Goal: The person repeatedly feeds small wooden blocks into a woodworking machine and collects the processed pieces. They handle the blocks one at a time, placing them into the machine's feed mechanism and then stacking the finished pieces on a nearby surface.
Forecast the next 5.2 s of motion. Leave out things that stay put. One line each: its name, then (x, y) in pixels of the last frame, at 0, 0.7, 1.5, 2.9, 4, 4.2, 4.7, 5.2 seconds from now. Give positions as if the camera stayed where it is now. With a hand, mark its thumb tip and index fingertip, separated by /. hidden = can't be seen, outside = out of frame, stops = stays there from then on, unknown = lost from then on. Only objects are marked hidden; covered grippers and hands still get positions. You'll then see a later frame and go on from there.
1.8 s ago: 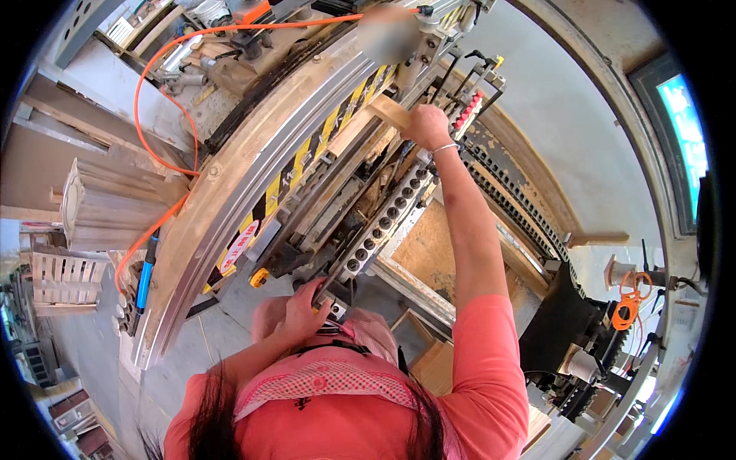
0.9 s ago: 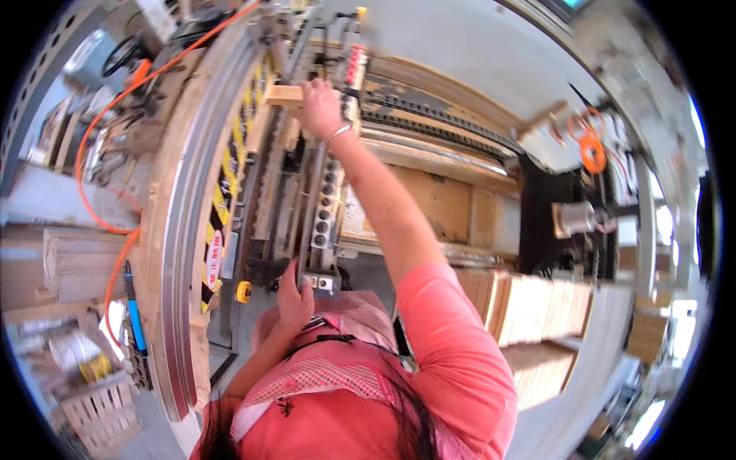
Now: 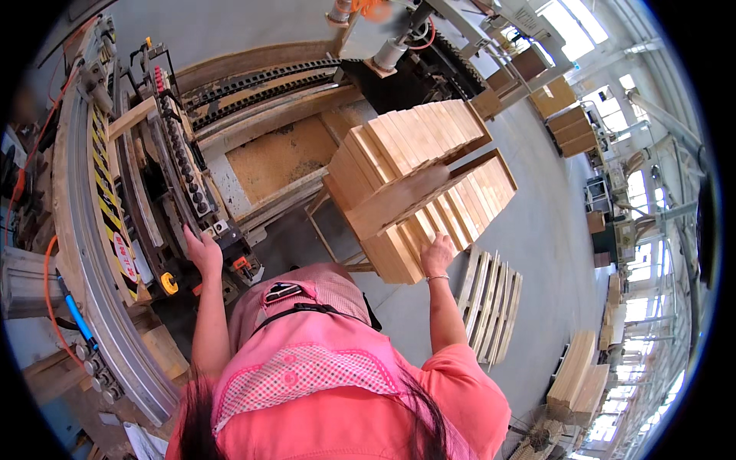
small wooden block: (131, 118) (131, 118) (131, 118) (196, 215) (208, 227) stops
small wooden block: (428, 228) (426, 222) (152, 113) (140, 117) (129, 132) stops
left hand: (201, 231)/(185, 221) (206, 233)/(190, 222) (213, 242)/(198, 236) (197, 206)/(182, 203) (221, 223)/(200, 221) stops
right hand: (427, 246)/(435, 238) (426, 237)/(437, 227) (174, 113)/(168, 100) (161, 116)/(156, 105) (142, 130)/(142, 118) stops

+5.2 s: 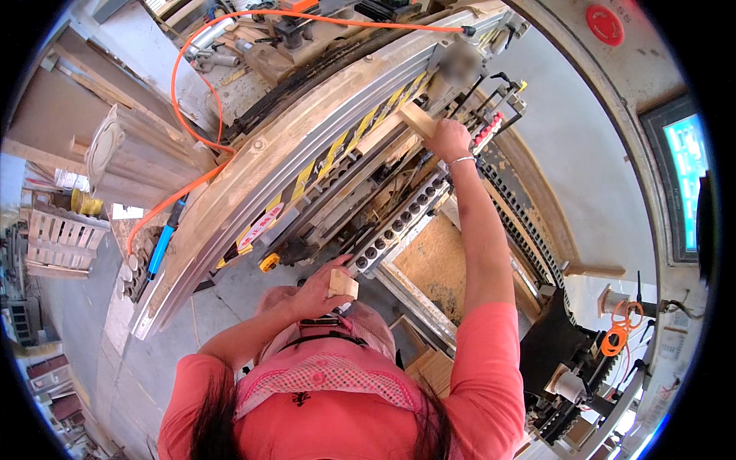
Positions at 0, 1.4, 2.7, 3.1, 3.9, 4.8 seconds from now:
small wooden block: (343, 285) (344, 285) (218, 224) (217, 222) hidden hidden
left hand: (349, 300)/(348, 275) (354, 299)/(352, 276) (201, 220)/(205, 218) (204, 217)/(207, 216) (284, 283)/(286, 272) (338, 282)/(340, 261)
right hand: (426, 144)/(439, 134) (423, 141)/(439, 134) (457, 271)/(468, 260) (458, 316)/(468, 310) (441, 154)/(455, 141) (433, 139)/(449, 132)

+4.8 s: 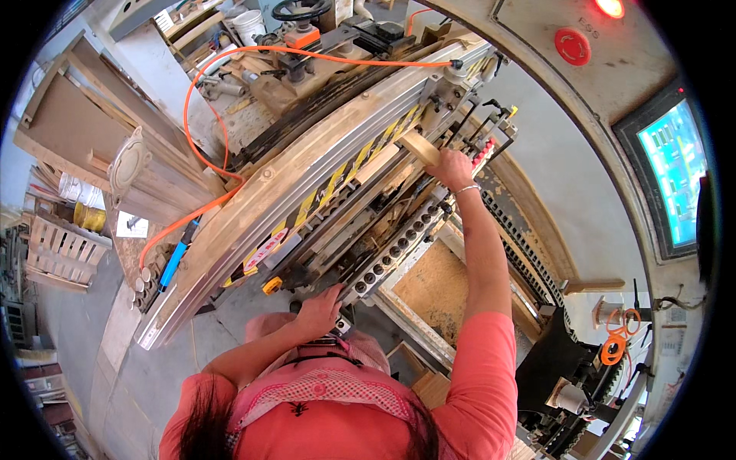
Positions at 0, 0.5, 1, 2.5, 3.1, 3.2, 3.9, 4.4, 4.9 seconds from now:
small wooden block: hidden hidden hidden hidden outside outside outside (467, 242) (422, 149)
left hand: (338, 306)/(340, 286) (339, 306)/(341, 286) (338, 305)/(339, 287) (349, 286)/(357, 268) (349, 278)/(353, 259) (348, 281)/(353, 263) (351, 288)/(357, 267) (345, 299)/(352, 275) (339, 306)/(346, 281)
right hand: (428, 168)/(443, 161) (425, 166)/(441, 163) (425, 166)/(440, 160) (369, 426)/(376, 429) outside outside outside (463, 272)/(480, 262) (433, 167)/(443, 158)

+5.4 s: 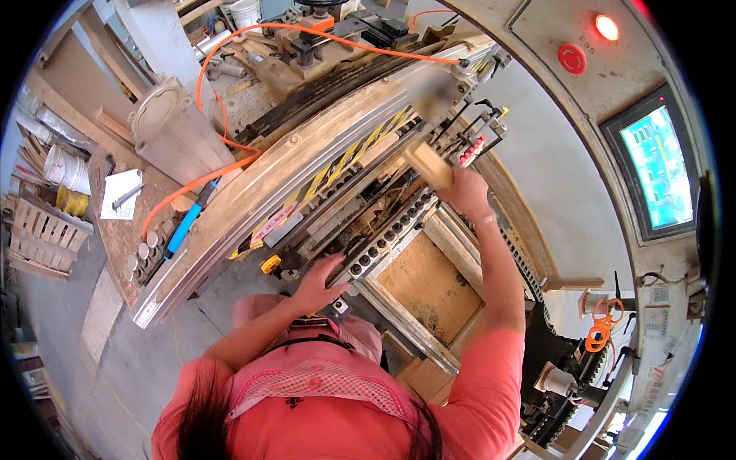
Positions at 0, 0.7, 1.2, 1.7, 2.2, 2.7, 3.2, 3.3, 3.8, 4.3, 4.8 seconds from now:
small wooden block: (435, 163) (347, 247) (344, 275) (341, 281) stops
small wooden block: (425, 169) (373, 245) (424, 143) (420, 138) stops
left hand: (343, 284)/(342, 256) (368, 264)/(369, 249) (350, 279)/(348, 261) (345, 285)/(345, 276) stops
right hand: (445, 193)/(454, 182) (381, 277)/(393, 259) (434, 164)/(441, 158) (426, 157)/(437, 151) (421, 158)/(439, 156) (428, 161)/(442, 155) (424, 157)/(438, 155) (421, 156)/(437, 154) stops

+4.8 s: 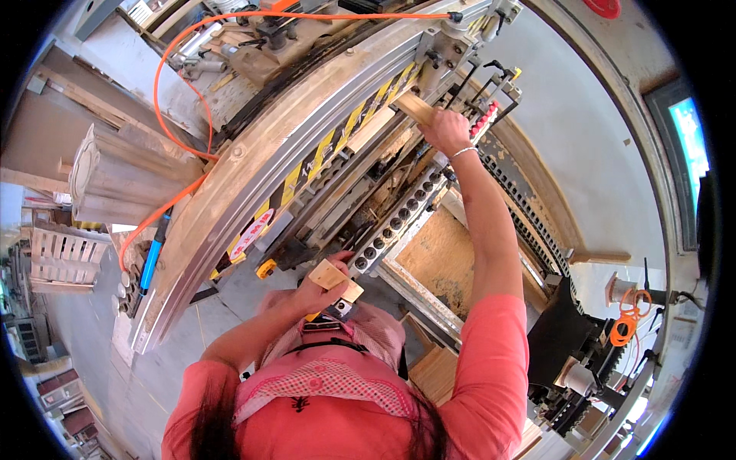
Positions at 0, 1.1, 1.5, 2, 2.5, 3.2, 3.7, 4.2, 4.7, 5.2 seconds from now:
small wooden block: (336, 281) (291, 313) (204, 284) (203, 233) (210, 232) (203, 233) hidden hidden hidden hidden
small wooden block: (417, 110) (420, 111) (430, 113) hidden hidden (447, 131) (426, 114) (417, 115) (414, 116) (411, 114)
left hand: (345, 284)/(346, 275) (294, 311)/(292, 294) (205, 288)/(206, 277) (198, 232)/(198, 229) (208, 232)/(208, 228) (220, 256)/(218, 251) (338, 293)/(335, 267) stops
right hand: (421, 127)/(438, 120) (423, 122)/(443, 116) (439, 121)/(454, 104) (458, 241)/(467, 227) (459, 289)/(470, 279) (462, 235)/(472, 232) (437, 131)/(449, 116) (430, 139)/(442, 130) (424, 139)/(439, 132) (419, 136)/(436, 128)

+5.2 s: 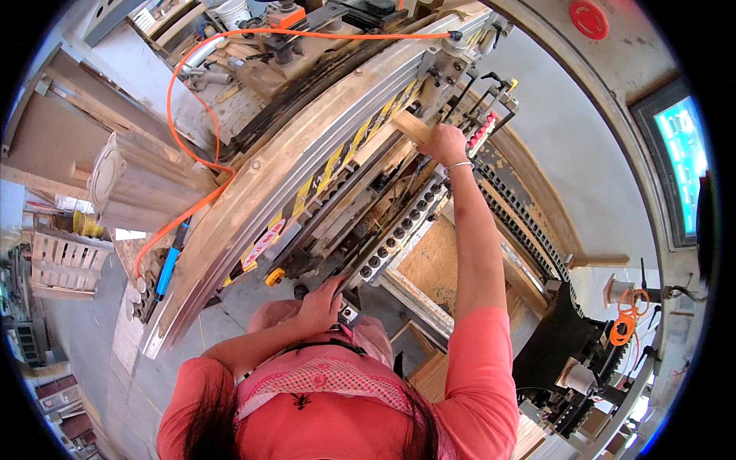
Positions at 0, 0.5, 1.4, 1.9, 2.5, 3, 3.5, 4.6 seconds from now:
small wooden block: (413, 128) (412, 127) (411, 128) (412, 129) (430, 137) stops
small wooden block: hidden hidden hidden hidden hidden hidden outside (467, 232)
left hand: (340, 296)/(342, 277) (338, 299)/(339, 279) (339, 298)/(341, 279) (338, 297)/(339, 278) (342, 283)/(346, 259) (347, 272)/(350, 250) (347, 268)/(350, 246) (344, 291)/(349, 265)
right hand: (421, 149)/(437, 141) (417, 148)/(434, 141) (419, 146)/(434, 141) (417, 145)/(433, 140) (392, 314)/(405, 310) (395, 448)/(401, 452) outside (469, 264)/(485, 248)

